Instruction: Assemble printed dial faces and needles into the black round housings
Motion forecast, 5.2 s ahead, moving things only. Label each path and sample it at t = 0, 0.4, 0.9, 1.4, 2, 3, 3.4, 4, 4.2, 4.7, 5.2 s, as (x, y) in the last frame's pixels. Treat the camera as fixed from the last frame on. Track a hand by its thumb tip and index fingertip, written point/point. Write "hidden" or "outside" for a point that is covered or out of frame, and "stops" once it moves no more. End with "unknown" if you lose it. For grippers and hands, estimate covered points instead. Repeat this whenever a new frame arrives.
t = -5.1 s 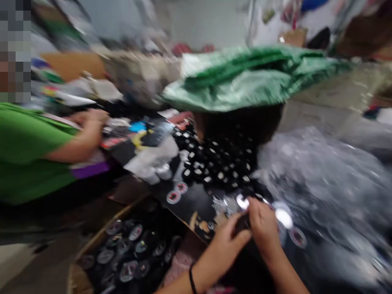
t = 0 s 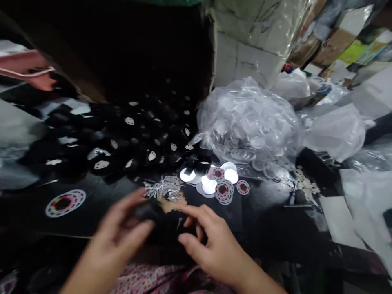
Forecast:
black round housing: hidden (189, 224) (185, 215) (193, 211) (196, 215) (151, 207) (169, 203) (191, 204) (191, 207) (189, 211) (172, 211)
printed dial face: hidden (224, 193) (203, 208) (196, 212) (198, 217) (151, 207) (169, 204) (191, 205) (192, 208) (190, 217) (172, 211)
small white gauge needle: hidden hidden hidden hidden hidden hidden (191, 209) (193, 209) (193, 211) (193, 218) (174, 212)
right hand: (184, 236)/(177, 217) (224, 195)/(225, 181) (205, 210)/(199, 194) (202, 207)/(197, 201) (199, 210)/(203, 208) (183, 199)/(183, 203) (193, 207)/(193, 204) (197, 211)/(195, 217) (199, 210)/(199, 216) (196, 216)/(199, 227) (277, 208)/(272, 211)

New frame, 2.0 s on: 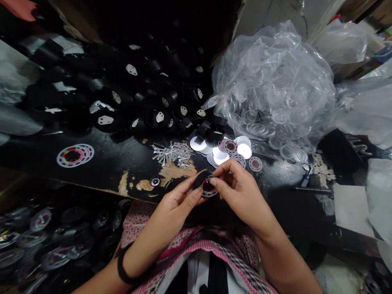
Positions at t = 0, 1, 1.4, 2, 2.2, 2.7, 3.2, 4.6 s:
black round housing: (206, 184) (159, 170) (178, 169) (201, 173) (201, 176) (199, 180) (181, 177) hidden
printed dial face: (208, 186) (159, 170) (178, 170) (201, 174) (202, 177) (200, 186) (181, 178) hidden
small white gauge needle: hidden hidden (200, 178) (204, 178) (202, 180) (203, 187) (183, 179) hidden
left hand: (204, 187)/(207, 174) (160, 171)/(166, 165) (179, 169)/(185, 164) (201, 173)/(200, 163) (204, 178)/(204, 167) (199, 187)/(196, 176) (182, 174)/(181, 171) (219, 183)/(224, 180)
right hand: (210, 180)/(214, 178) (192, 168)/(191, 171) (202, 177)/(202, 173) (208, 181)/(205, 186) (209, 179)/(208, 186) (206, 185)/(209, 196) (299, 188)/(290, 191) (225, 188)/(221, 201)

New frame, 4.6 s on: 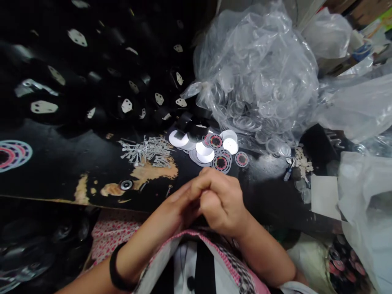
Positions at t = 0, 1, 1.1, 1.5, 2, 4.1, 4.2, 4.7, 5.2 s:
black round housing: hidden (208, 181) (203, 182) (196, 178) (202, 179) hidden hidden hidden hidden
printed dial face: hidden (208, 181) (204, 183) (196, 179) (202, 179) hidden hidden hidden hidden
left hand: (203, 183)/(210, 179) (202, 177)/(205, 169) (202, 179)/(202, 168) (196, 179)/(197, 174) (194, 174)/(199, 170) (0, 284)/(10, 259) outside/(13, 225) (49, 117)/(8, 82) (181, 190)/(182, 176)
right hand: (208, 193)/(204, 209) (241, 182)/(234, 180) (212, 184)/(209, 183) (203, 178)/(202, 182) (249, 128)/(247, 125) unknown

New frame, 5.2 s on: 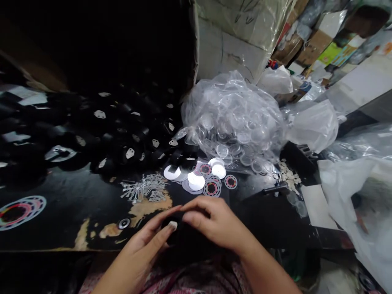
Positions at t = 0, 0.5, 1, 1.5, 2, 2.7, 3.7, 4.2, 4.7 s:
black round housing: (175, 228) (165, 209) (177, 206) (179, 212) (170, 224) (116, 199) (165, 202) (173, 206) (169, 203)
printed dial face: (205, 169) (204, 169) (176, 207) (178, 214) (166, 228) (108, 201) (162, 205) (173, 210) (170, 204)
small white gauge needle: hidden hidden hidden hidden hidden hidden (167, 208) (177, 212) (170, 206)
left hand: (173, 218)/(175, 205) (160, 203)/(166, 192) (169, 208)/(175, 194) (173, 212)/(181, 198) (171, 225)/(175, 209) (122, 198)/(127, 188) (168, 206)/(169, 193) (175, 211)/(173, 201) (171, 202)/(171, 196)
right hand: (185, 206)/(184, 204) (205, 171)/(204, 167) (184, 199)/(180, 199) (183, 204)/(190, 204) (178, 215)/(177, 211) (167, 194)/(169, 196) (174, 205)/(174, 212) (179, 211)/(185, 220) (221, 202)/(233, 214)

